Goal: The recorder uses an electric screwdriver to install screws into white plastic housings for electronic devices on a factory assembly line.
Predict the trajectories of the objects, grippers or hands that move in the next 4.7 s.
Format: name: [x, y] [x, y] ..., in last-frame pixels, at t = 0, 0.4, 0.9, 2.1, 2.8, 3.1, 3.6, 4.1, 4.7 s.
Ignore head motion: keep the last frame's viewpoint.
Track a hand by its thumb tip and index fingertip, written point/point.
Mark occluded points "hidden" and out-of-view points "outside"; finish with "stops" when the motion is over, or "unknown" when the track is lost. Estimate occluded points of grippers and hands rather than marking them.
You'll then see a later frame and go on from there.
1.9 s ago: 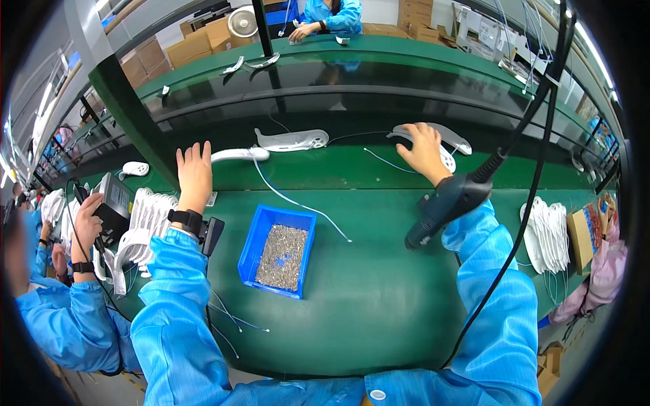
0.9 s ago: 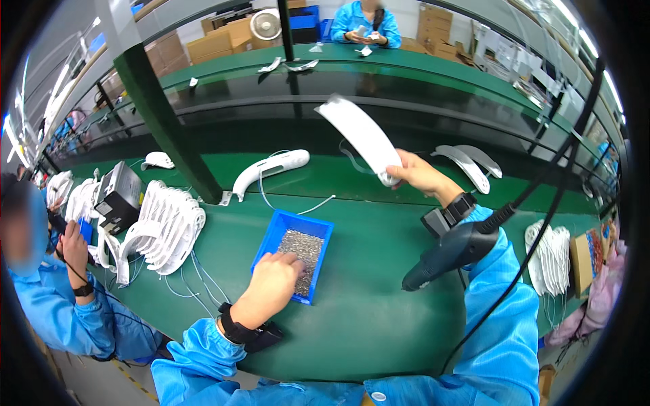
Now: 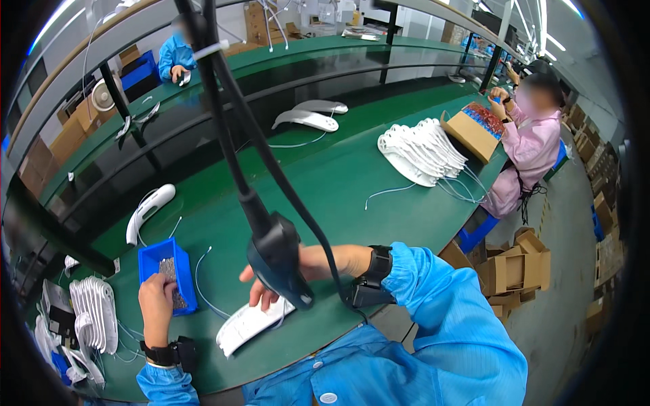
black electric screwdriver: [278, 260] [307, 186] [310, 221] [305, 248] [303, 221] [304, 226] [307, 246] [310, 257] [321, 257]
white curved housing with wire: [254, 322] [257, 321] [251, 314] [255, 317] [262, 318] [260, 317] [263, 320] [259, 308] [259, 308]
left hand: [172, 285]/[170, 283] [172, 273]/[168, 272] [271, 307]/[268, 303] [275, 308]/[270, 303] [267, 312]/[258, 313] [268, 309]/[259, 311] [284, 306]/[272, 305] [261, 306]/[244, 284] [176, 290]/[174, 287]
right hand: [289, 267]/[249, 282] [285, 230]/[270, 200] [369, 212]/[267, 202] [358, 272]/[267, 236] [297, 249]/[259, 228] [304, 251]/[261, 236] [354, 270]/[269, 232] [350, 293]/[266, 247] [346, 295]/[270, 252]

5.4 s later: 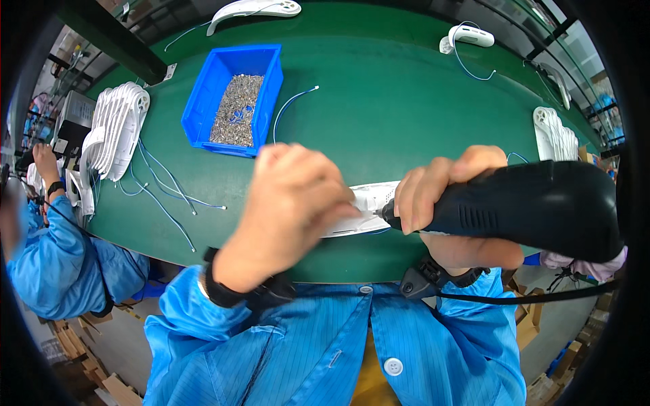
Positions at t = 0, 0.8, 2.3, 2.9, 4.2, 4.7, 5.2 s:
black electric screwdriver: [508, 206] [533, 212] [539, 150] [461, 26] stops
white curved housing with wire: [357, 208] [359, 199] outside outside stops
white curved housing with wire: hidden hidden hidden hidden [378, 165] [364, 193] [352, 189]
white curved housing with wire: hidden hidden hidden hidden [417, 215] [408, 242] [361, 240]
left hand: [344, 210]/[338, 196] [372, 234]/[378, 172] [271, 1]/outside [239, 108]/[240, 103] [251, 113]/[252, 107] [250, 99]/[243, 96] [243, 100]/[242, 96]
right hand: [511, 288]/[461, 171] [556, 283]/[520, 165] [500, 178]/[498, 123] [527, 120]/[537, 108] [426, 131]/[428, 126] [415, 246]/[395, 180] [382, 229]/[403, 179]

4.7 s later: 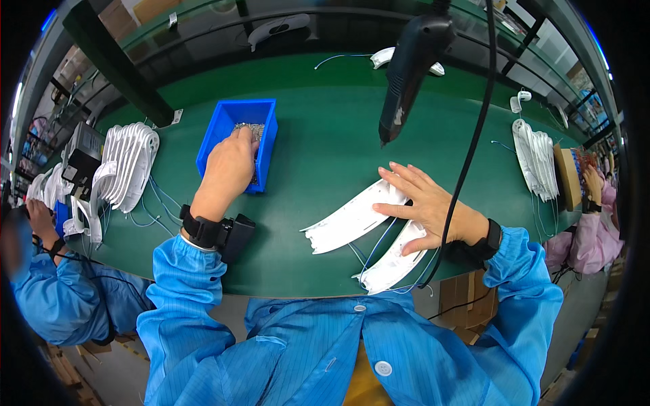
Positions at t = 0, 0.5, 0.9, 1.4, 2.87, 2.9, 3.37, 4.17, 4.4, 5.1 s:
black electric screwdriver: [411, 73] [411, 73] [440, 94] [497, 155] [474, 143] [474, 143] [479, 162] [480, 180] [473, 175] [471, 181]
white curved housing with wire: [353, 217] [343, 213] [360, 210] [361, 207] [356, 215] [356, 215] [357, 207] [363, 206] stops
white curved housing with wire: [397, 259] [355, 258] [373, 252] stops
left hand: [253, 145]/[247, 142] [248, 145]/[246, 142] [337, 196]/[336, 190] [378, 226]/[376, 220] [350, 208]/[346, 205] [350, 208]/[347, 205] [377, 218]/[372, 210] [242, 165]/[240, 160] [239, 157]/[238, 156] [234, 147]/[233, 146]
right hand: [402, 260]/[379, 206] [372, 247]/[384, 203] [415, 141]/[406, 84] [545, 170]/[465, 106] [484, 163]/[437, 125] [487, 164]/[438, 123] [541, 194]/[470, 110] [514, 222]/[457, 143] [509, 216]/[446, 142] [479, 218]/[426, 152]

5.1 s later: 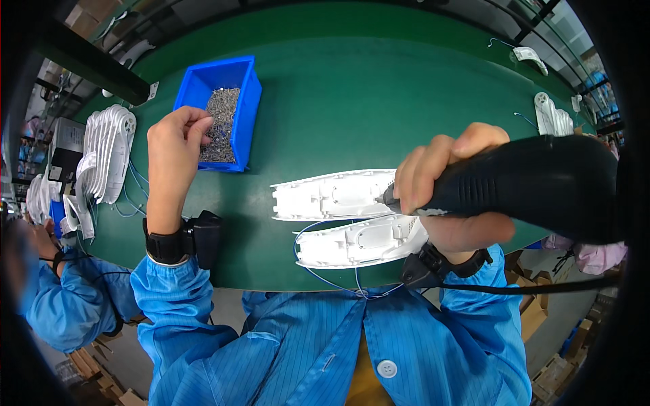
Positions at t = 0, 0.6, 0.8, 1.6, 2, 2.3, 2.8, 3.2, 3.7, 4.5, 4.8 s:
black electric screwdriver: [508, 186] [535, 204] [540, 209] [523, 190] [520, 186] [525, 191] [533, 210] [532, 236] [537, 209] [531, 207] [530, 244]
white curved housing with wire: [363, 242] [387, 243] [391, 243] [389, 238] [389, 238] [389, 238] [395, 244] [398, 254] stops
left hand: [204, 119]/[205, 117] [383, 225]/[386, 216] [393, 225]/[391, 219] [348, 183]/[359, 171] [359, 194]/[357, 187] [364, 199]/[356, 192] [375, 208]/[378, 202] [397, 234]/[395, 228] [378, 233]/[380, 228] [381, 234]/[380, 232] [394, 250]/[394, 239]
right hand: [512, 248]/[446, 130] [591, 269]/[552, 131] [587, 281]/[559, 141] [550, 256]/[504, 143] [553, 254]/[508, 142] [544, 267]/[504, 153] [573, 276]/[540, 137] [575, 282]/[553, 157] [564, 260]/[526, 152] [570, 258]/[523, 152] [571, 320]/[548, 185]

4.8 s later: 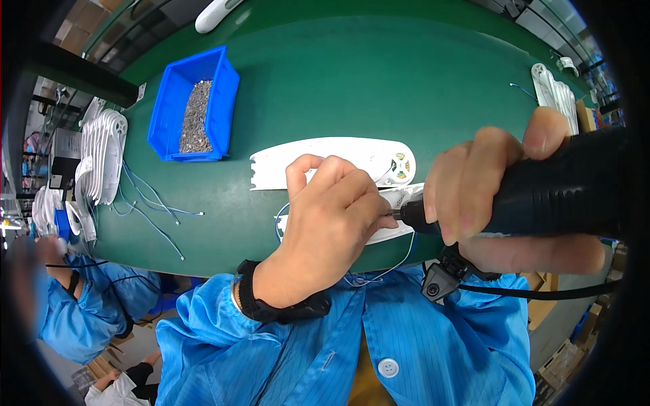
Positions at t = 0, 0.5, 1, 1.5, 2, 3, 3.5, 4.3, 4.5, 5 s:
black electric screwdriver: [523, 193] [554, 229] [554, 244] [508, 232] [508, 217] [556, 238] [552, 207] [598, 171] [422, 8] [422, 8]
white curved housing with wire: [366, 218] [346, 219] [346, 219] [346, 219] [363, 217] [375, 216] [376, 212] [368, 216] [360, 217] [360, 217]
white curved housing with wire: hidden hidden hidden hidden hidden hidden hidden outside outside [381, 2]
left hand: [378, 225]/[375, 212] [213, 118]/[210, 94] [201, 117]/[198, 115] [337, 214]/[328, 209] [358, 223]/[354, 214] [403, 263]/[417, 199] [370, 239]/[387, 211] [394, 250]/[399, 205] [374, 237]/[375, 176] [265, 164]/[257, 136]
right hand: [589, 296]/[530, 109] [575, 304]/[544, 160] [575, 295]/[541, 164] [552, 296]/[513, 166] [523, 305]/[489, 176] [569, 301]/[547, 190] [568, 274]/[538, 173] [586, 202]/[527, 150] [481, 30]/[446, 31] [417, 4]/outside

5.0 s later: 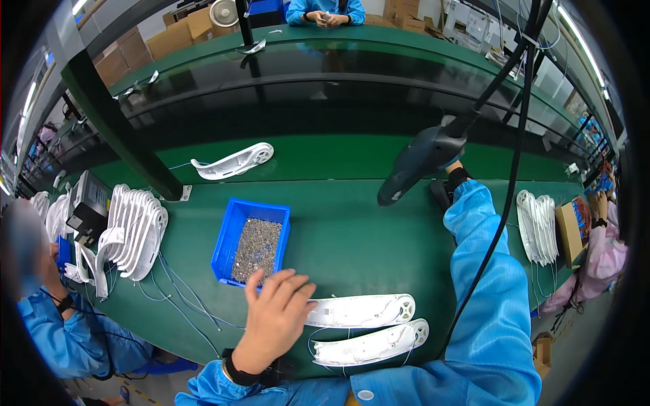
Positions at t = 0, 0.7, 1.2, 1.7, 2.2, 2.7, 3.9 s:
white curved housing with wire: [357, 311] [357, 311] [357, 311] [281, 338] [402, 329] [461, 171] [474, 163]
white curved housing with wire: [371, 345] [369, 346] [301, 362] [302, 279] [187, 124] [236, 140] [267, 150]
white curved housing with wire: [410, 178] [372, 216] [378, 241] [375, 250] [375, 250] [375, 250] [347, 327]
left hand: [308, 304]/[309, 287] [358, 373]/[372, 333] [259, 371]/[263, 333] [237, 348]/[233, 268] [176, 163]/[164, 140] [234, 155]/[224, 131] [251, 243]/[250, 238]
right hand: [430, 144]/[439, 134] [414, 230]/[401, 211] [412, 283]/[416, 263] [292, 362]/[295, 309] [450, 324]/[438, 308] [479, 201]/[478, 179] [397, 330]/[384, 311]

